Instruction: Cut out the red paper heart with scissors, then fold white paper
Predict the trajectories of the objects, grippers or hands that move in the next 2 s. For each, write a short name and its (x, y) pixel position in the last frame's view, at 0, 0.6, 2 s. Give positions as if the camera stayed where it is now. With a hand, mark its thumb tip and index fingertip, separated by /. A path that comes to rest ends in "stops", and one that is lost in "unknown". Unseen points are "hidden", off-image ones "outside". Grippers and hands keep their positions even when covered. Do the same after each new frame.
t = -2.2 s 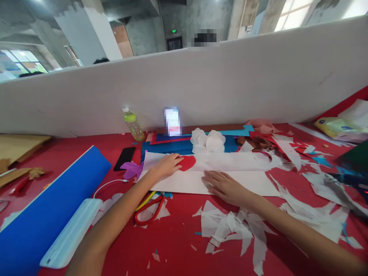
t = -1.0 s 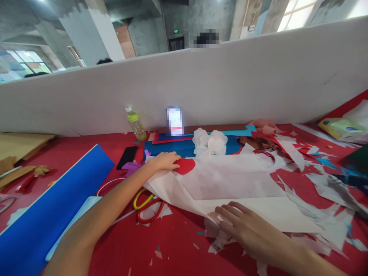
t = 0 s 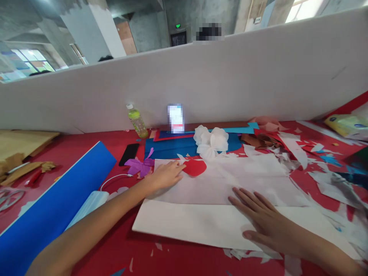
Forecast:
red paper heart: (194, 167) (214, 180) (197, 182)
large white paper sheet: (230, 201) (262, 214) (261, 221)
left hand: (182, 175)/(187, 167) (206, 200)/(212, 188) (200, 214)/(205, 191)
right hand: (246, 234)/(232, 200) (293, 256)/(271, 214) (252, 232)/(239, 201)

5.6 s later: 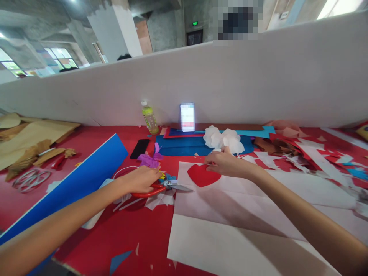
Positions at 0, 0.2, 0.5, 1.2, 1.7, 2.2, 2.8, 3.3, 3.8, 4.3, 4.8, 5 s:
red paper heart: (204, 175) (204, 174) (205, 174) (206, 172) (209, 169) (210, 167) (212, 163) (212, 160) (212, 159) (212, 156) stops
large white paper sheet: (262, 216) (262, 215) (262, 215) (264, 214) (266, 214) (265, 212) (263, 210) stops
red and yellow scissors: hidden (164, 185) (166, 183) (171, 184) (179, 184) (183, 182) (192, 179) (194, 178) (199, 176) (204, 173) (207, 173) (209, 172)
right hand: (207, 167)/(213, 170) (208, 166)/(213, 170) (208, 165)/(215, 169) (211, 164)/(218, 166) (213, 162)/(220, 166) (215, 160)/(219, 163) (218, 156)/(221, 160) (218, 154)/(223, 158) (218, 152)/(223, 156) (218, 149)/(226, 153) stops

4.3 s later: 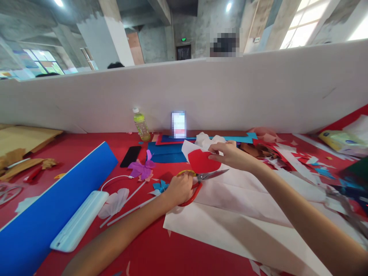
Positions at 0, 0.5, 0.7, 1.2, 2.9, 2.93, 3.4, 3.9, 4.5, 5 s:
red paper heart: (204, 162) (205, 159) (204, 159) (205, 158) (204, 185) (204, 185) (204, 193) (211, 218) (209, 220) (208, 220)
red and yellow scissors: (197, 179) (200, 179) (201, 178) (205, 176) (186, 180) stops
left hand: (195, 186)/(192, 178) (198, 184)/(194, 181) (202, 182)/(198, 177) (208, 179)/(200, 178) (197, 183)/(197, 180) (197, 184)/(198, 182) (197, 190)/(198, 188) (200, 211)/(201, 213) (199, 212)/(198, 217) (198, 212)/(198, 216)
right hand: (209, 155)/(216, 158) (211, 153)/(218, 156) (211, 153)/(217, 157) (212, 153)/(219, 155) (209, 178)/(208, 180) (209, 178)/(207, 179) (212, 181)/(213, 189) (220, 202)/(223, 213) (218, 204)/(222, 215) (217, 205)/(222, 216)

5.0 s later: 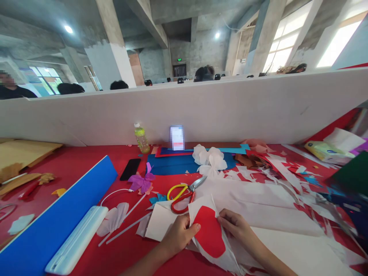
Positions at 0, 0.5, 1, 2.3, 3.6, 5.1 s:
red paper heart: (209, 232) (209, 231) (211, 235) (218, 196) (226, 196) (221, 191)
red and yellow scissors: (186, 192) (186, 192) (186, 192) (190, 190) (176, 173) (188, 203)
left hand: (199, 224)/(199, 229) (199, 224)/(199, 229) (202, 228)/(202, 230) (185, 191)/(185, 188) (175, 180)/(178, 176) (202, 183)/(205, 189)
right hand: (216, 215)/(221, 227) (217, 216)/(221, 227) (217, 226)/(218, 233) (225, 196)/(232, 203) (232, 196)/(231, 192) (231, 187)/(231, 186)

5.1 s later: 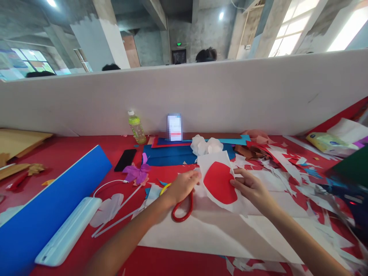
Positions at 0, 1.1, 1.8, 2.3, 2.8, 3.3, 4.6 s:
red paper heart: (220, 182) (215, 186) (223, 180) (227, 175) (233, 170) (238, 169) (240, 168)
red and yellow scissors: (181, 201) (181, 201) (181, 201) (188, 192) (177, 160) (193, 176) (199, 181)
left hand: (200, 174)/(202, 181) (206, 180)/(208, 181) (182, 172)/(182, 176) (180, 200)/(178, 192) (171, 167)/(170, 165) (185, 191)/(188, 185) (191, 189)/(192, 182)
right hand: (231, 178)/(231, 177) (221, 185)/(215, 189) (227, 179)/(238, 188) (233, 175)/(238, 183) (239, 170)/(239, 177) (245, 171)/(240, 173) (246, 169)/(243, 173)

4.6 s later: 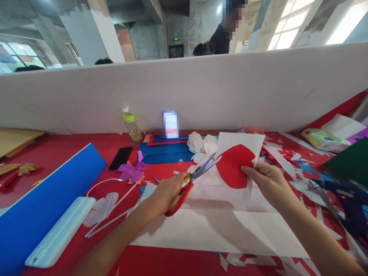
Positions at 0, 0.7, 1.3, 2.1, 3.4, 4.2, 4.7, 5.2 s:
red paper heart: (235, 166) (232, 169) (233, 168) (228, 173) (226, 177) (223, 182) stops
red and yellow scissors: (190, 180) (194, 177) (193, 179) hidden (202, 175) (203, 176) (188, 174) (185, 180)
left hand: (185, 188)/(187, 181) (189, 182)/(192, 175) (189, 183)/(189, 181) unknown
right hand: (241, 167)/(238, 170) (238, 170)/(239, 176) (239, 170)/(242, 177) (235, 171)/(233, 177) (232, 175)/(235, 184) (229, 180)/(238, 189) (229, 182)/(229, 189) (228, 180)/(231, 188)

